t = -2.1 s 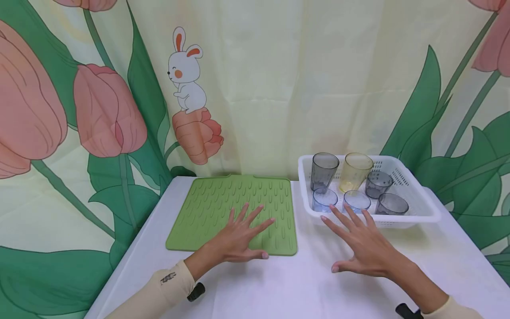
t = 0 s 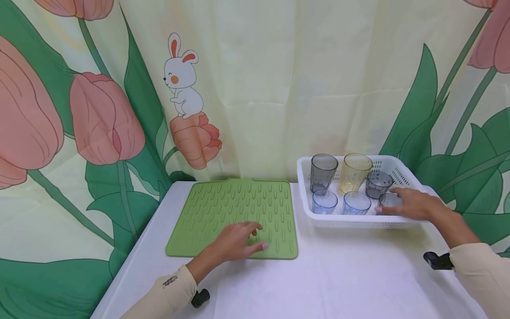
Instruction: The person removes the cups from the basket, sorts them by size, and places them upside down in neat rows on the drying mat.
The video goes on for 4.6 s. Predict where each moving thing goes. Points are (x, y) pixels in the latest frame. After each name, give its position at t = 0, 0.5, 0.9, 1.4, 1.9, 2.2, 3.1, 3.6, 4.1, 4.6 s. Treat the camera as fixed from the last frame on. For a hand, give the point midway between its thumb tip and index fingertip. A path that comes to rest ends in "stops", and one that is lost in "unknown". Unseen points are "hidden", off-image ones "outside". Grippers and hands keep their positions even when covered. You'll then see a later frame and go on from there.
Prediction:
small gray translucent cup: (389, 206) (389, 205) (388, 204) (389, 203) (391, 196) (389, 193) (346, 216) (338, 219) (331, 219) (327, 215)
left hand: (268, 238) (275, 233) (288, 228) (306, 220) (321, 213) (327, 207) (339, 221) (337, 226) (332, 222) (327, 219)
right hand: (390, 200) (390, 203) (393, 205) (392, 203) (396, 195) (395, 193) (349, 218) (342, 224) (339, 223) (323, 235)

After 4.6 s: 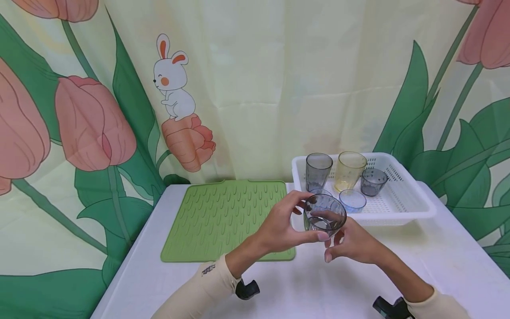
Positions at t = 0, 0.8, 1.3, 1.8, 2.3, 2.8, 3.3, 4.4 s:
small gray translucent cup: (324, 216) (314, 218) (315, 218) (313, 219) (307, 219) (296, 222) (289, 224) (276, 217)
left hand: (323, 219) (308, 212) (306, 218) (304, 222) (300, 224) (294, 229) (270, 229) (184, 250)
right hand: (319, 235) (322, 231) (327, 225) (328, 219) (321, 216) (307, 218) (299, 219) (281, 211)

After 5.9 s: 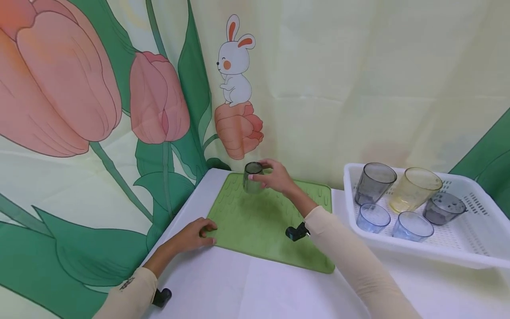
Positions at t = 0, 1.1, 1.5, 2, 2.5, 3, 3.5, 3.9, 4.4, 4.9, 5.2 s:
small gray translucent cup: (253, 177) (240, 173) stops
left hand: (218, 237) (216, 235) (216, 235) (217, 235) (220, 235) (221, 236) (243, 226) (272, 218) (300, 221) (309, 220) (311, 220)
right hand: (255, 170) (242, 169) (242, 169) (250, 165) (260, 167) (275, 178) (297, 194) (313, 214) (343, 224) (391, 209) (421, 206)

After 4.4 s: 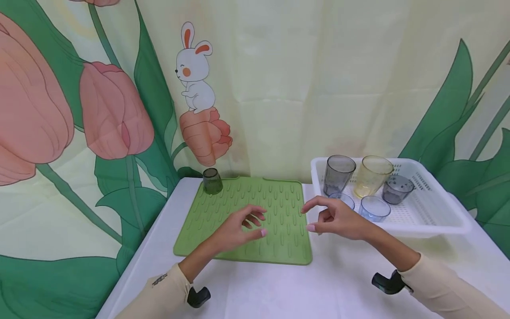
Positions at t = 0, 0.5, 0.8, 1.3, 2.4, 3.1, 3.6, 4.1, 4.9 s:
small blue translucent cup: (374, 210) (374, 210) (374, 210) (374, 210) (382, 199) (354, 213) (331, 229) (324, 235) (322, 233)
left hand: (270, 223) (279, 221) (281, 220) (287, 217) (307, 205) (321, 210) (326, 224) (329, 234) (327, 233)
right hand: (310, 222) (352, 201) (377, 195) (385, 205) (387, 198) (358, 212) (335, 228) (330, 233) (327, 242)

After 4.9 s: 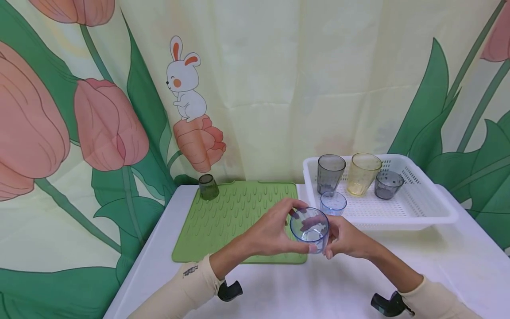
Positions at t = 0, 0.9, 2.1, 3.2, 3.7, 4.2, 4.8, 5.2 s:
small blue translucent cup: (310, 229) (310, 225) (303, 220) (263, 201) (248, 191) (240, 187) (232, 183) (230, 183)
left hand: (315, 229) (309, 225) (294, 223) (239, 233) (219, 244) (204, 246) stops
right hand: (317, 239) (320, 236) (316, 218) (271, 196) (254, 185) (243, 182) (234, 179) (232, 179)

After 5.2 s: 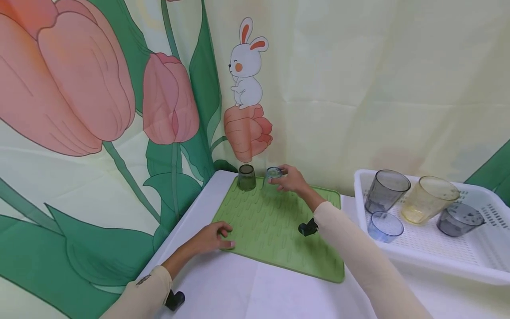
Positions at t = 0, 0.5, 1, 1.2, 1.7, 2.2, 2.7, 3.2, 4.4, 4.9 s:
left hand: (236, 239) (235, 240) (235, 240) (235, 240) (235, 240) (236, 240) (236, 240) (240, 235) (293, 223) (314, 221)
right hand: (274, 176) (274, 175) (272, 174) (272, 173) (271, 174) (273, 173) (279, 174) (285, 186) (336, 227) (367, 227)

